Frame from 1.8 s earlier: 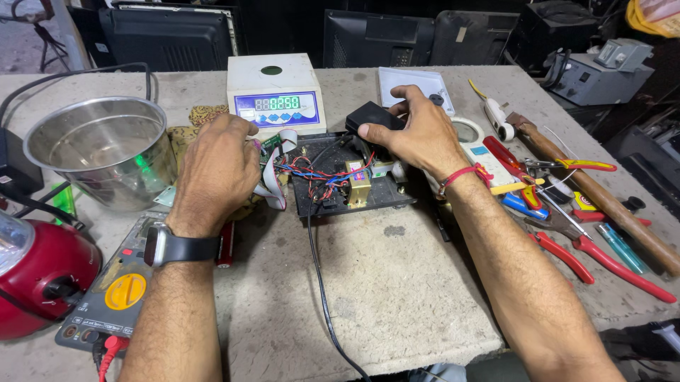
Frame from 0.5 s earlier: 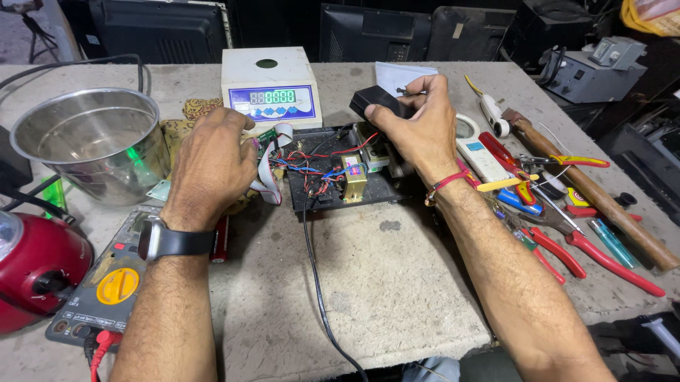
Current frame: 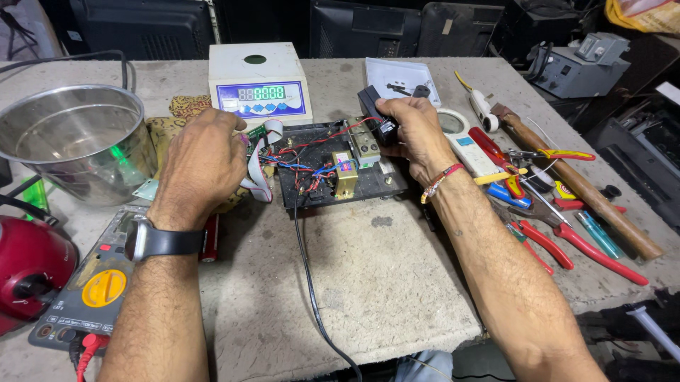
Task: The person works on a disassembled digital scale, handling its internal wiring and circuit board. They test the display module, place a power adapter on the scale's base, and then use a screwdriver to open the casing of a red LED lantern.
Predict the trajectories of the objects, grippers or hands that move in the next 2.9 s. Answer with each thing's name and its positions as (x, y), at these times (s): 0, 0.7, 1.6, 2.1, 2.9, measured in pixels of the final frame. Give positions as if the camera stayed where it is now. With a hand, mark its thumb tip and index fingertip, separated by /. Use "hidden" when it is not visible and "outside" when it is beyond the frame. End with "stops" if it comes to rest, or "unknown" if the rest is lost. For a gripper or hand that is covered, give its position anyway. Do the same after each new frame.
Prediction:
black box-shaped power adapter: (378, 115) (377, 127) (387, 144) stops
green circuit board with ribbon cable: (255, 135) (250, 134) (250, 141) (245, 144) (238, 150)
left hand: (236, 140)/(236, 124) (228, 140)/(235, 126) (222, 127)/(231, 111) (263, 121)/(260, 105) (368, 152)/(375, 147)
right hand: (382, 104)/(391, 106) (381, 115)/(391, 119) (422, 95)/(416, 105) (431, 111)/(429, 109) (437, 117)/(445, 109)

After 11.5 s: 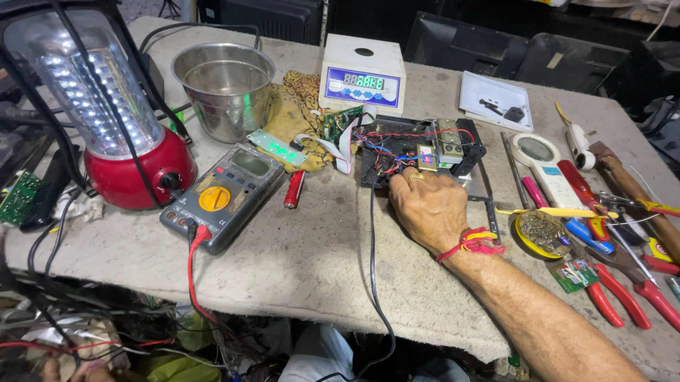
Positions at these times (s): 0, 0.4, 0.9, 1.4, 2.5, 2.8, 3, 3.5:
left hand: (92, 354)/(54, 355) (115, 368)/(59, 366) (147, 354)/(94, 349) (223, 262)/(189, 253) (488, 105)/(490, 96) (456, 127)/(455, 121) (456, 152)/(457, 129) (469, 166)/(466, 132)
right hand: (394, 190)/(404, 193) (389, 192)/(406, 193) (386, 185)/(404, 188) (392, 189)/(399, 189) (503, 144)/(513, 123) (466, 168)/(483, 117) (457, 168)/(479, 116) (454, 168)/(481, 135)

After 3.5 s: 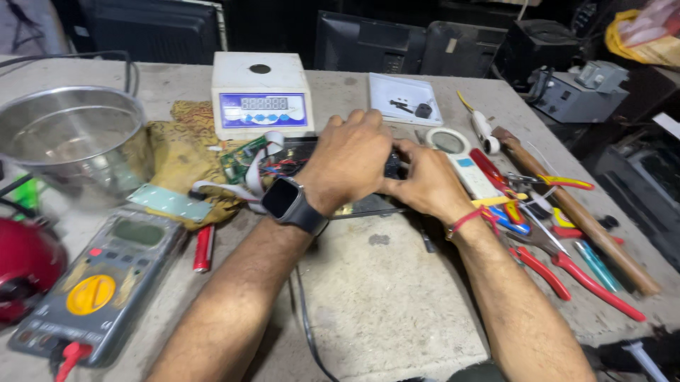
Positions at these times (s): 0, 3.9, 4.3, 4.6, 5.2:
red LED lantern: (21, 260) outside hidden hidden hidden
black lantern charging cord: outside outside outside outside (47, 373)
left hand: (390, 184)/(380, 150) outside outside outside unknown
right hand: (378, 185)/(397, 146) (404, 158)/(409, 142) (324, 263)/(331, 230) outside/(153, 339) outside/(40, 349)

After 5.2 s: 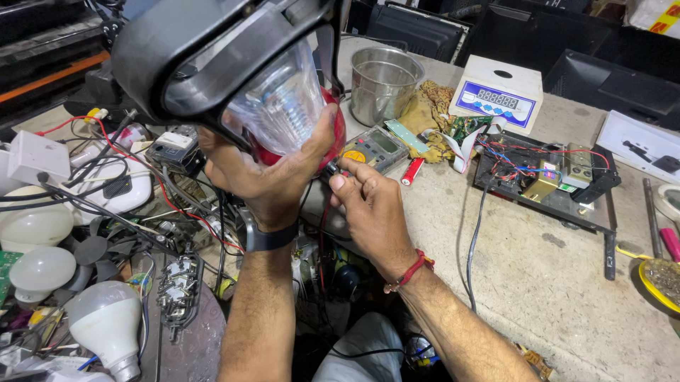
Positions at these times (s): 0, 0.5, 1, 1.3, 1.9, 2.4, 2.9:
red LED lantern: (260, 95) (160, 90) (136, 188) (163, 201) (367, 213) (389, 211) (488, 243)
black lantern charging cord: (330, 175) (314, 203) (285, 1) (279, 78) (303, 92) stops
left hand: (329, 118)/(239, 96) (153, 72)/(50, 49) (104, 147)/(119, 138) (227, 142)/(238, 135) (371, 173)/(375, 160) (412, 185)/(386, 141) (396, 203)/(394, 175)
right hand: (336, 177)/(334, 162) (322, 213)/(308, 191) (286, 4)/outside (328, 94)/(306, 85) (546, 201)/(548, 192) (439, 302)/(472, 232) (486, 299)/(523, 252)

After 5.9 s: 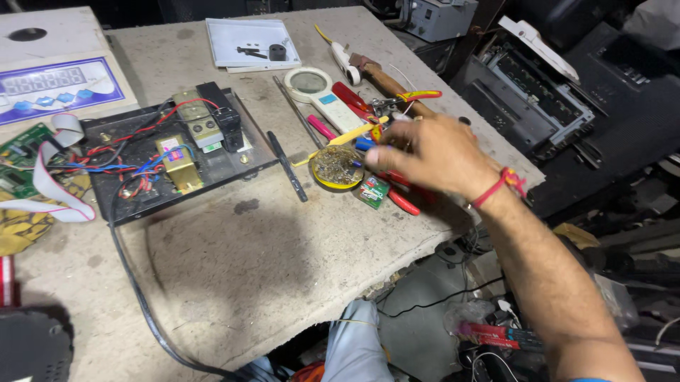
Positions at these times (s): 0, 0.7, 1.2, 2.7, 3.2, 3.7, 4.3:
red LED lantern: (32, 345) (32, 345) (32, 345) (32, 345) (32, 345) (32, 345) outside
long red-handled screwdriver: (369, 115) (369, 115) (369, 115) (369, 115) (299, 90) (250, 158) outside
right hand: (377, 162)/(390, 145) (260, 187)/(275, 154) (154, 215)/(167, 187) (105, 84)/(108, 71) (316, 99)/(330, 66) (316, 171)/(333, 143) (263, 299)/(287, 270)

